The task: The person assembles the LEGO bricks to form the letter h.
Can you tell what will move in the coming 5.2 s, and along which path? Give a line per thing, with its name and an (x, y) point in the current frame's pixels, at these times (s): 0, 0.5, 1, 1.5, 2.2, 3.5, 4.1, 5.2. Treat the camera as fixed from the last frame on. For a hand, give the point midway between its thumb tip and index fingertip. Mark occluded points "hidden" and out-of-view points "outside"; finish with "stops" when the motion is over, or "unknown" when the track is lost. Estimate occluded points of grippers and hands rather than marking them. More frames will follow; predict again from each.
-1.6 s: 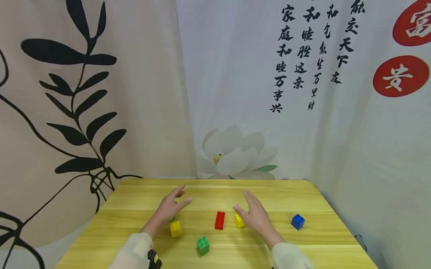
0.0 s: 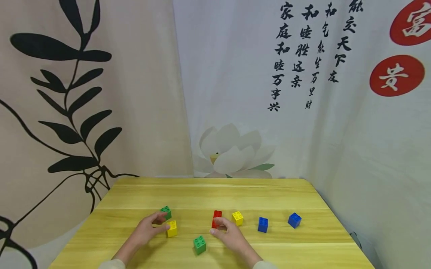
yellow square brick: (172, 229) (172, 229) (172, 228) (172, 228) (173, 228) (195, 224) (199, 228) (199, 228)
left hand: (165, 219) (167, 224) (167, 226) (168, 227) (169, 226) (191, 221) (196, 225) (196, 225)
right hand: (208, 224) (201, 236) (198, 240) (197, 241) (199, 239) (198, 236) stops

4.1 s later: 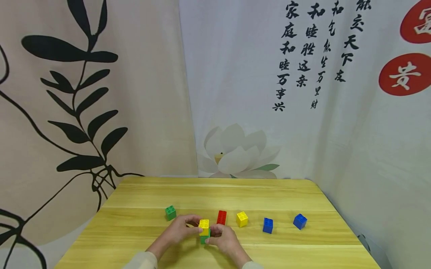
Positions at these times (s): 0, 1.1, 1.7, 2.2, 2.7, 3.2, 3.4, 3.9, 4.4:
left hand: (200, 224) (201, 225) (201, 225) (201, 225) (200, 226) (197, 225) (196, 223) (197, 208) (210, 197)
right hand: (203, 235) (202, 235) (202, 234) (201, 233) (202, 233) (206, 232) (208, 231) (213, 225) (224, 213)

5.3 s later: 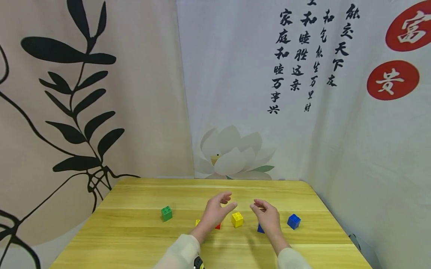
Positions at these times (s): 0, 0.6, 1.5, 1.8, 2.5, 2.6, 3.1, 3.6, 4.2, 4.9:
yellow square brick: (237, 220) (237, 220) (237, 218) (237, 218) (239, 219) (239, 220) (241, 228) (241, 233) (242, 235) (243, 238)
blue square brick: (261, 229) (261, 229) (261, 229) (263, 225) (263, 225) (263, 225) (261, 224) (253, 221) (246, 223) (243, 225)
left hand: (231, 198) (233, 207) (234, 216) (233, 216) (234, 219) (235, 221) (236, 227) (237, 231) stops
right hand: (248, 203) (258, 206) (263, 219) (262, 221) (260, 223) (260, 223) (257, 220) (250, 218) (242, 221) (238, 223)

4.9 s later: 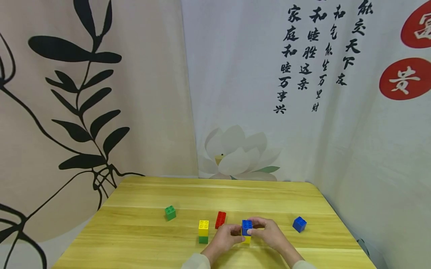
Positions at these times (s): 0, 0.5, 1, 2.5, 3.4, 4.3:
left hand: (242, 234) (242, 234) (241, 234) (243, 234) (240, 224) (229, 194)

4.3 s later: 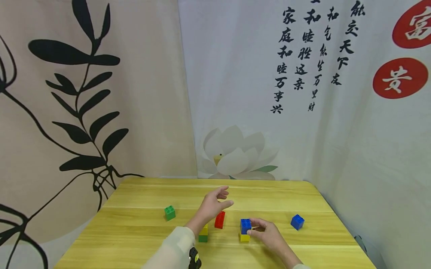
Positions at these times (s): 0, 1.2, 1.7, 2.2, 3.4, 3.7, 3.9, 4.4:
left hand: (227, 193) (202, 188) (197, 193) (195, 201) (190, 216) (194, 221) (195, 223) (197, 225)
right hand: (243, 225) (232, 197) (224, 198) (218, 206) (215, 220) stops

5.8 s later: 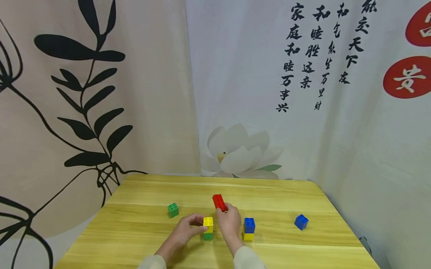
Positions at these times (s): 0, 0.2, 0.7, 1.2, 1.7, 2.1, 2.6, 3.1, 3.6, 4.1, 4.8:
yellow square brick: (208, 224) (209, 224) (213, 224) (217, 225) (223, 225) (228, 225) (233, 225) (236, 227) stops
green square brick: (208, 236) (209, 236) (212, 236) (217, 236) (223, 237) (227, 236) (233, 237) (235, 236) stops
long red brick: (219, 203) (218, 197) (227, 194) (237, 197) (244, 202) (246, 204) (245, 213) (243, 216) stops
left hand: (203, 223) (204, 223) (208, 223) (212, 223) (218, 224) (224, 224) (229, 224) (232, 223) (232, 223) (232, 219) (234, 218)
right hand: (217, 206) (217, 201) (227, 196) (238, 198) (244, 203) (247, 205) (245, 212) (243, 216) stops

